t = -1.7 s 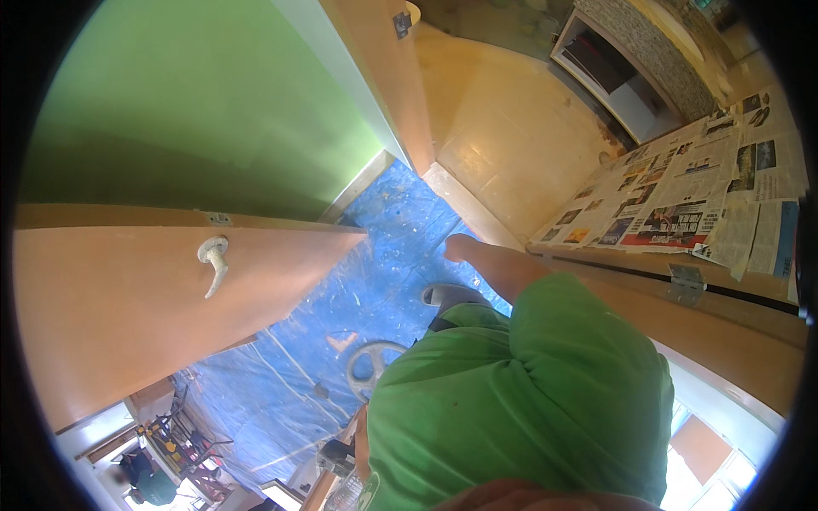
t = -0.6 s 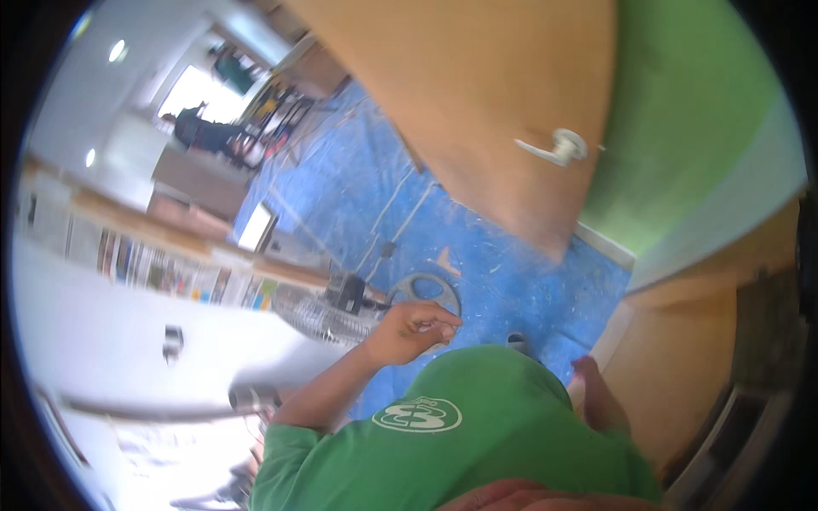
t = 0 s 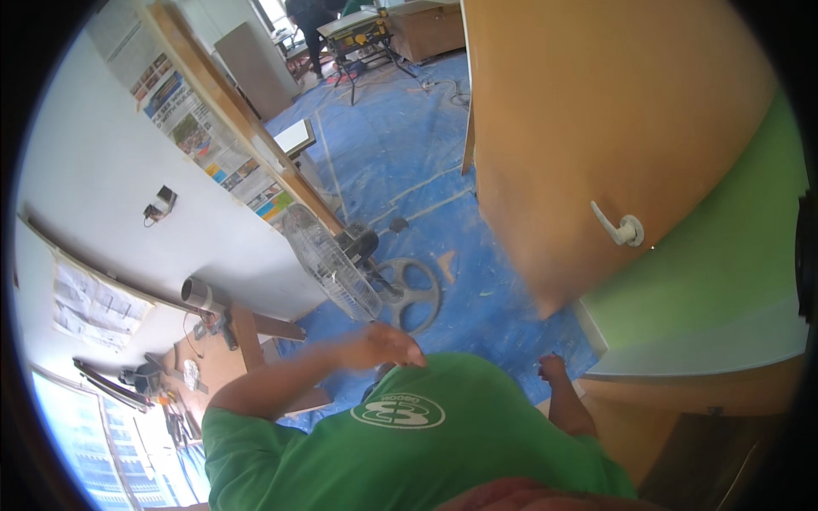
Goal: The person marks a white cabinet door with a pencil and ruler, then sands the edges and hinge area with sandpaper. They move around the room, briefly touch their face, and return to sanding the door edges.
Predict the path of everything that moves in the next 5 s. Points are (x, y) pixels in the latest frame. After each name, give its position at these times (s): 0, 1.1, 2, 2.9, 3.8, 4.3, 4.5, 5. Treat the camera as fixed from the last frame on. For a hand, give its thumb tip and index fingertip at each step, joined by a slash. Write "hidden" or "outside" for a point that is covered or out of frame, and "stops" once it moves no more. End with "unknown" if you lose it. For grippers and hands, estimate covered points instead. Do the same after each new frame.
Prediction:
left hand: (410, 353)/(423, 360) (314, 466)/(361, 469) (284, 490)/(288, 491) (354, 337)/(359, 340) (376, 424)/(377, 423) (394, 403)/(402, 404) (404, 389)/(406, 388) (405, 335)/(407, 337)
right hand: (537, 360)/(537, 362) (538, 380)/(540, 384) (531, 385)/(537, 387) (535, 392)/(536, 386) (529, 340)/(531, 343) (516, 321)/(520, 325) (539, 299)/(543, 303) (488, 237)/(496, 239)

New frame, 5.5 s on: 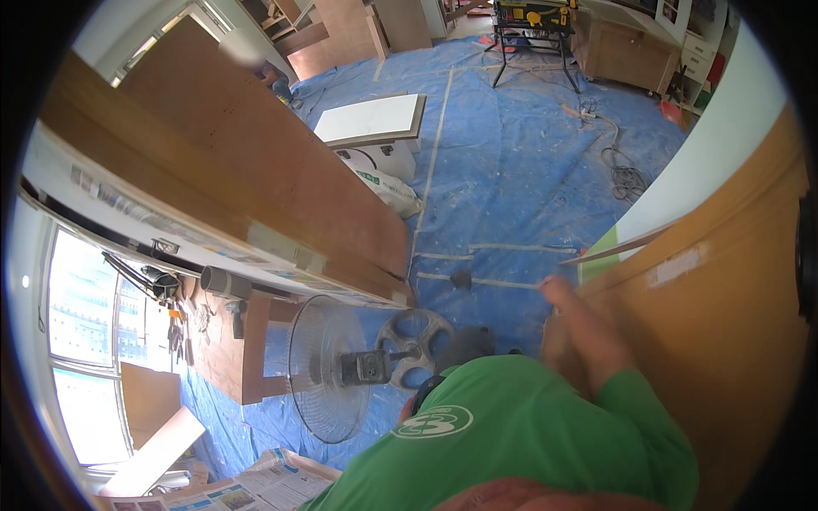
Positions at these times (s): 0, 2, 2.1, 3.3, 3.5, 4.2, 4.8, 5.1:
left hand: (421, 402)/(422, 397) (462, 181)/(456, 189) (462, 174)/(457, 182) (525, 124)/(527, 124) (529, 112)/(529, 113) (537, 112)/(534, 116) (539, 106)/(533, 111) (541, 104)/(533, 106)
right hand: (537, 289)/(543, 290) (606, 190)/(608, 193) (607, 196)/(609, 197) (591, 206)/(584, 211) (598, 203)/(589, 208) (599, 191)/(592, 196) (595, 218)/(586, 223) (557, 214)/(553, 218)

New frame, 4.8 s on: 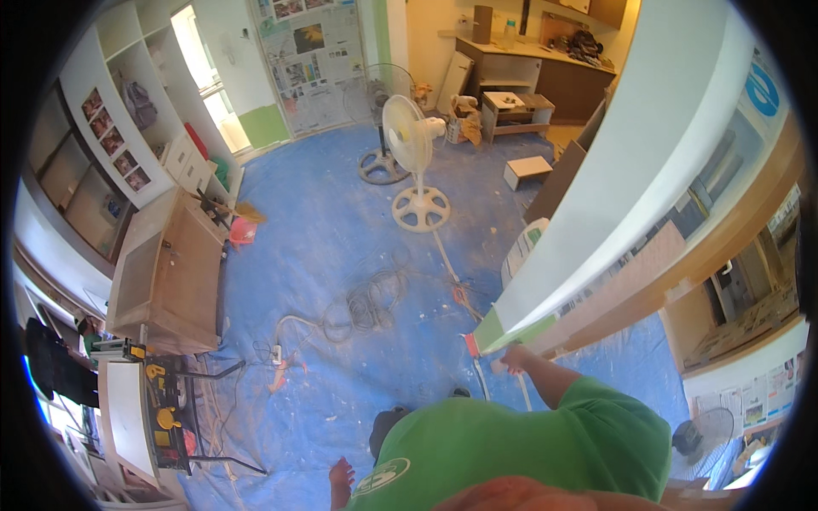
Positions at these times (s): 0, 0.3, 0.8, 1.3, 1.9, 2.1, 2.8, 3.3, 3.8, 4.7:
left hand: (341, 454)/(344, 457) (325, 448)/(329, 457) (365, 384)/(365, 387) (471, 397)/(462, 391) (503, 381)/(495, 377) (528, 373)/(520, 372) (618, 326)/(613, 328) (647, 319)/(643, 320) (680, 315)/(678, 314) (714, 365)/(711, 359)
right hand: (497, 363)/(505, 371) (518, 403)/(520, 404) (498, 494)/(485, 503) (593, 453)/(578, 468) (646, 403)/(646, 404) (648, 407)/(649, 408) (675, 356)/(670, 361) (702, 358)/(696, 364) (705, 390)/(698, 399) (726, 417)/(722, 418)

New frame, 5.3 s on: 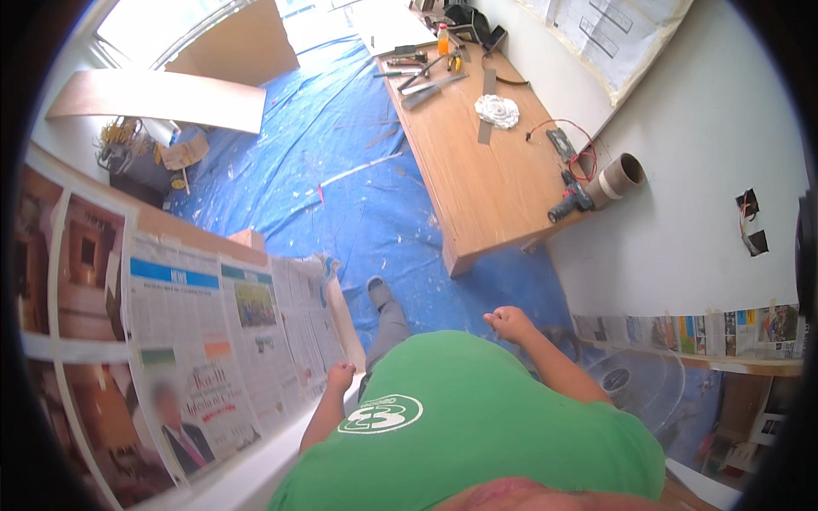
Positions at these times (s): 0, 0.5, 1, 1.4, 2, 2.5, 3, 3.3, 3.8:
left hand: (352, 364)/(352, 370) (307, 305)/(305, 307) (293, 229)/(295, 230) (278, 232)/(278, 233) (250, 122)/(249, 123) (265, 131)/(266, 139) (266, 116)/(266, 125) (270, 114)/(269, 123) (283, 95)/(286, 107)
right hand: (485, 324)/(493, 327) (421, 244)/(424, 242) (390, 188)/(393, 189) (393, 102)/(397, 106) (439, 70)/(441, 72) (501, 54)/(500, 59) (521, 55)/(522, 64) (519, 53)/(522, 65) (525, 51)/(524, 58)

